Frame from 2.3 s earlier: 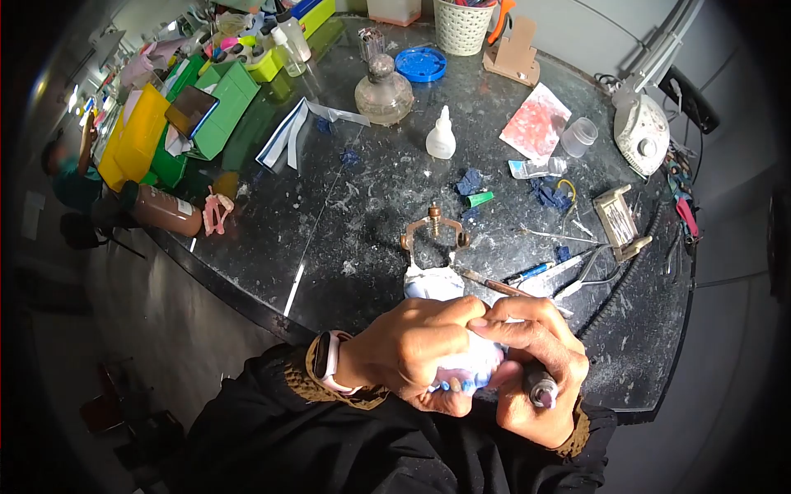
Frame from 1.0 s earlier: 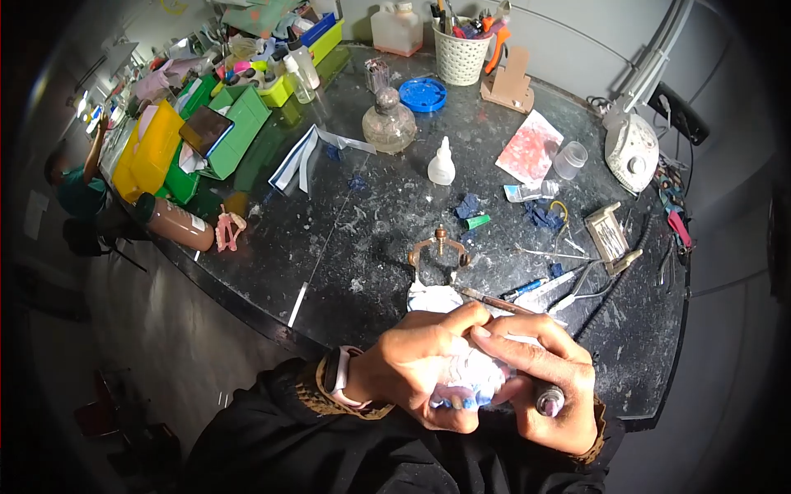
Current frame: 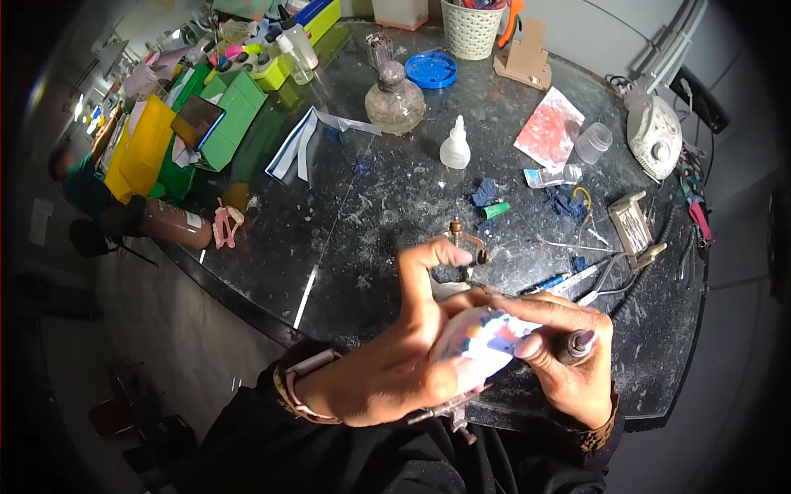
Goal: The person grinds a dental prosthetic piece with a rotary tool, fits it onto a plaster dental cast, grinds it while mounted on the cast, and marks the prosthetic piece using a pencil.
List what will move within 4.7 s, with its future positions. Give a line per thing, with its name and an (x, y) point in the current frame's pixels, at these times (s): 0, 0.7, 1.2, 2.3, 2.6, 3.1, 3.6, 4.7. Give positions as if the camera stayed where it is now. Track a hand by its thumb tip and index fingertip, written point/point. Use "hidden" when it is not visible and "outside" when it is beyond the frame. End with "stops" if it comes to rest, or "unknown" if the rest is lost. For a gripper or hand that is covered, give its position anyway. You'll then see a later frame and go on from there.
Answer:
plaster dental cast with pink wax on metal articulator arm: (482, 346) (469, 350) (463, 358) (460, 382) (458, 405) (451, 436) (448, 449) (479, 419)
rotary handpiece with pink grinding bit: (575, 346) (588, 367) (585, 379) (575, 394) (586, 415) (589, 431) (587, 433) (582, 428)
left hand: (473, 367)/(463, 249) (434, 307)/(508, 316) (420, 328)/(480, 285) (438, 415)/(443, 280) (429, 449)/(433, 309) (426, 478)/(454, 396) outside/(486, 422) (495, 454)/(432, 480)
right hand: (504, 355)/(500, 299) (506, 377)/(505, 324) (505, 383)/(503, 332) (488, 404)/(491, 352) (514, 422)/(511, 384) (507, 445)/(521, 408) (500, 440)/(517, 403) (498, 422)/(508, 398)

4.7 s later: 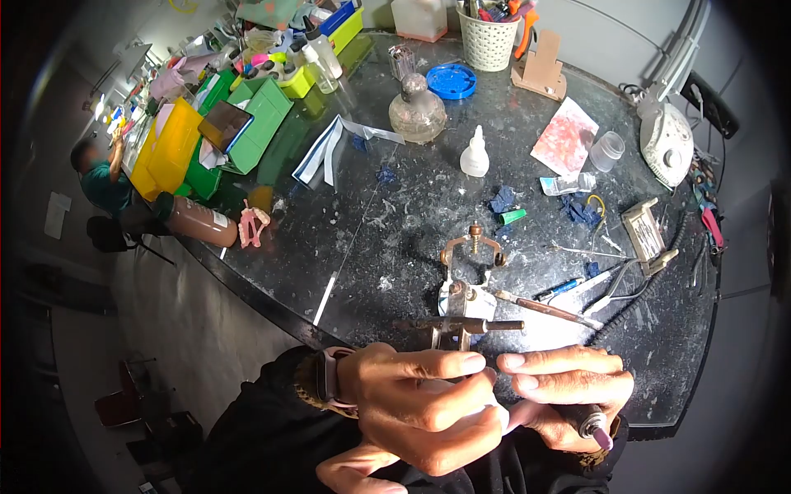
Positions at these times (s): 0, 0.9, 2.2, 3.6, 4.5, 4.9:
plaster dental cast with pink wax on metal articulator arm: (492, 405) (472, 383) (478, 367) (480, 357) (478, 364) (466, 361)
rotary handpiece with pink grinding bit: (590, 419) (543, 411) (553, 414) (575, 392) (569, 402) (565, 408)
left hand: (505, 439)/(445, 459) (482, 397)/(465, 354) (496, 387)/(478, 286) (491, 322)/(516, 308) (475, 346)/(483, 280) (480, 370)/(469, 284)
right hand: (509, 413)/(519, 385) (518, 401)/(484, 349) (498, 379)/(508, 336) (485, 405)/(521, 334) (481, 405)/(512, 338) (482, 400)/(504, 343)

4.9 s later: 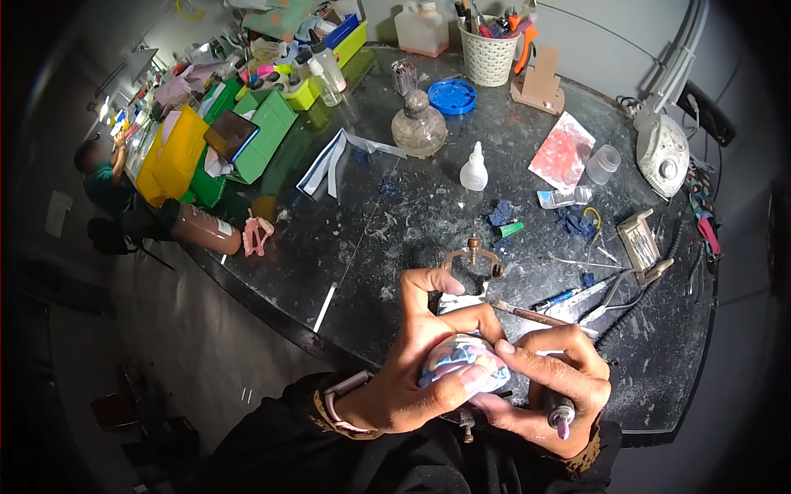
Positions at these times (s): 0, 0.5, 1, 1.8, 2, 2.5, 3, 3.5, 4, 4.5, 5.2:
plaster dental cast with pink wax on metal articulator arm: (463, 366) (458, 380) (448, 406) (453, 378) (453, 377) (451, 377) (458, 392) (457, 406) (461, 399) (458, 429) (491, 408)
rotary handpiece with pink grinding bit: (559, 410) (560, 417) (558, 435) (554, 420) (552, 419) (546, 414) (542, 440) (525, 455) (531, 449) (524, 452) (550, 420)
left hand: (477, 373)/(467, 294) (474, 409)/(442, 303) (453, 439)/(417, 340) (461, 382)/(450, 303) (462, 379)/(457, 303) (442, 396)/(443, 282) (476, 419)/(447, 303) (465, 433)/(471, 357) (456, 449)/(499, 379) (463, 454)/(480, 387) (481, 448)/(494, 348)
right hand: (479, 404)/(500, 348) (476, 418)/(504, 358) (476, 433)/(496, 388) (466, 424)/(498, 361) (465, 422)/(494, 363) (463, 419)/(490, 359) (478, 407)/(491, 382) (474, 418)/(484, 397) (480, 418)/(499, 394) (464, 450)/(460, 404) (509, 417)/(493, 368)

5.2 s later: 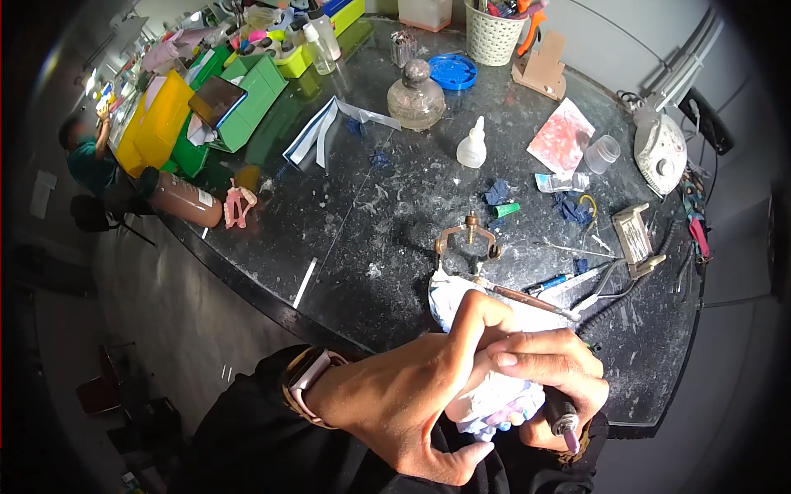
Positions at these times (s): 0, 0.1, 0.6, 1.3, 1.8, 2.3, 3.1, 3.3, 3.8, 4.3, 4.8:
plaster dental cast with pink wax on metal articulator arm: (497, 399) (497, 398) (490, 378) (490, 365) (499, 357) (483, 364) (487, 372) (493, 362) (499, 356) (501, 358) (482, 372)
rotary handpiece with pink grinding bit: (561, 412) (560, 412) (561, 409) (561, 407) (572, 402) (574, 408) (568, 414) (572, 412) (578, 403) (585, 402) (587, 403)
left hand: (483, 441)/(500, 334) (480, 442)/(507, 323) (478, 421)/(496, 327) (444, 357)/(515, 319) (465, 324)/(531, 349) (438, 301)/(523, 360) (441, 327)/(521, 365) (445, 320)/(526, 356) (445, 325)/(524, 342) (452, 348)/(513, 334) (441, 391)/(495, 296)
right hand: (519, 409)/(499, 356) (513, 401)/(499, 358) (488, 416)/(513, 337) (497, 413)/(525, 325) (525, 398)/(533, 309) (506, 423)/(547, 308) (502, 419)/(541, 320) (536, 382)/(546, 312) (543, 368)/(551, 307) (547, 366)/(547, 315) (528, 373)/(534, 348)

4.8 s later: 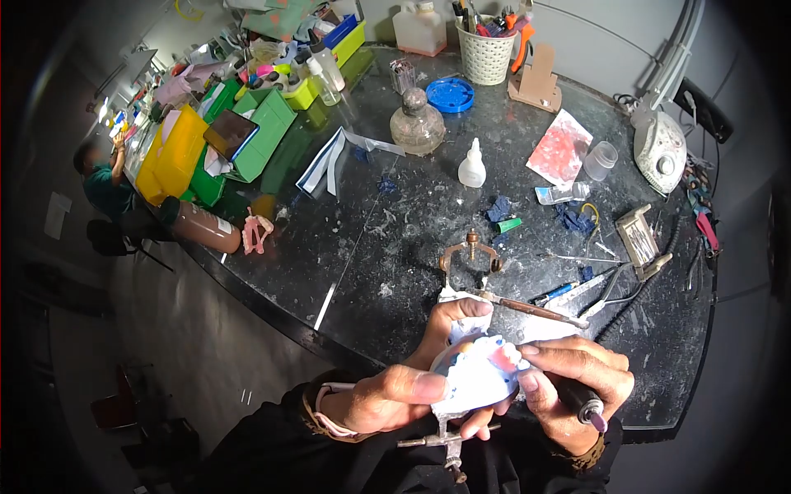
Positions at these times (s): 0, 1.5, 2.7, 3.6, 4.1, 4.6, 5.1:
plaster dental cast with pink wax on metal articulator arm: (477, 374) (450, 394) (451, 412) (458, 396) (459, 389) stops
rotary handpiece with pink grinding bit: (582, 401) (585, 407) (586, 414) (571, 426) (570, 426) (564, 429) (563, 433)
small blue-marked prosthetic tooth: hidden (543, 374) (545, 384) (511, 402) (508, 390) (507, 388) (503, 397)
left hand: (434, 388)/(491, 305) (383, 371)/(509, 335) (383, 440)/(484, 329) (413, 370)/(495, 337) (413, 364)/(487, 329) (418, 363)/(490, 330) (421, 342)/(505, 347)
right hand: (522, 374)/(528, 351) (543, 384)/(547, 361) (542, 392)/(547, 369) (509, 410)/(515, 389) (515, 401)/(520, 379) (508, 393)/(516, 374) (513, 413)/(510, 385)

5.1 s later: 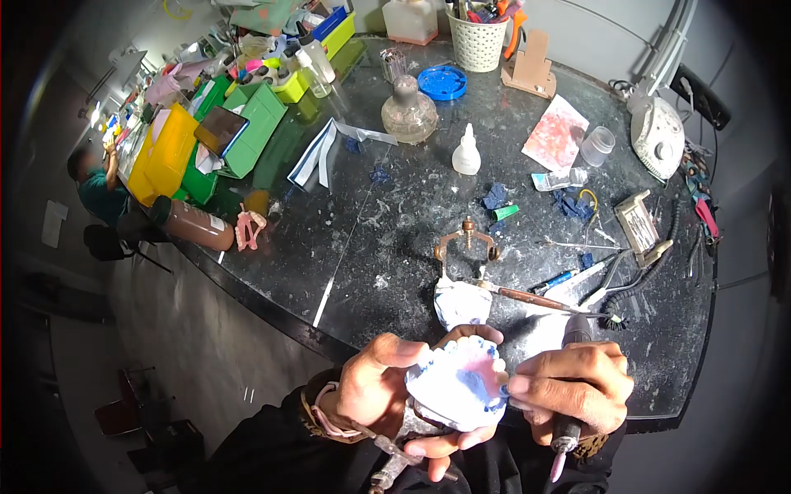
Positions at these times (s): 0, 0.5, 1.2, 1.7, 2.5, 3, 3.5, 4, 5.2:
plaster dental cast with pink wax on metal articulator arm: (457, 384) (457, 392) (451, 395) (446, 417) (448, 407) (443, 418) (442, 419) (456, 391) (449, 401)
rotary handpiece with pink grinding bit: (567, 429) (574, 426) (588, 420) (556, 458) (562, 453) (564, 445) (555, 453) (562, 422) (564, 422)
small blue-marked prosthetic tooth: (504, 391) (497, 406) (501, 399) hidden hidden hidden hidden hidden hidden
left hand: (416, 335)/(505, 338) (431, 325)/(505, 394) (407, 427)/(475, 338) (409, 457)/(434, 344) (407, 447)/(430, 321) (397, 444)/(434, 349) (379, 430)/(455, 326) (380, 425)/(458, 318) (402, 447)/(453, 341)
right hand: (515, 407)/(511, 379) (505, 415)/(514, 404) (507, 421)/(531, 391) (475, 441)/(500, 425) (474, 433)/(501, 402) (467, 446)/(491, 405) (462, 447)/(487, 419) (488, 397)/(512, 375) (486, 413)/(505, 389)

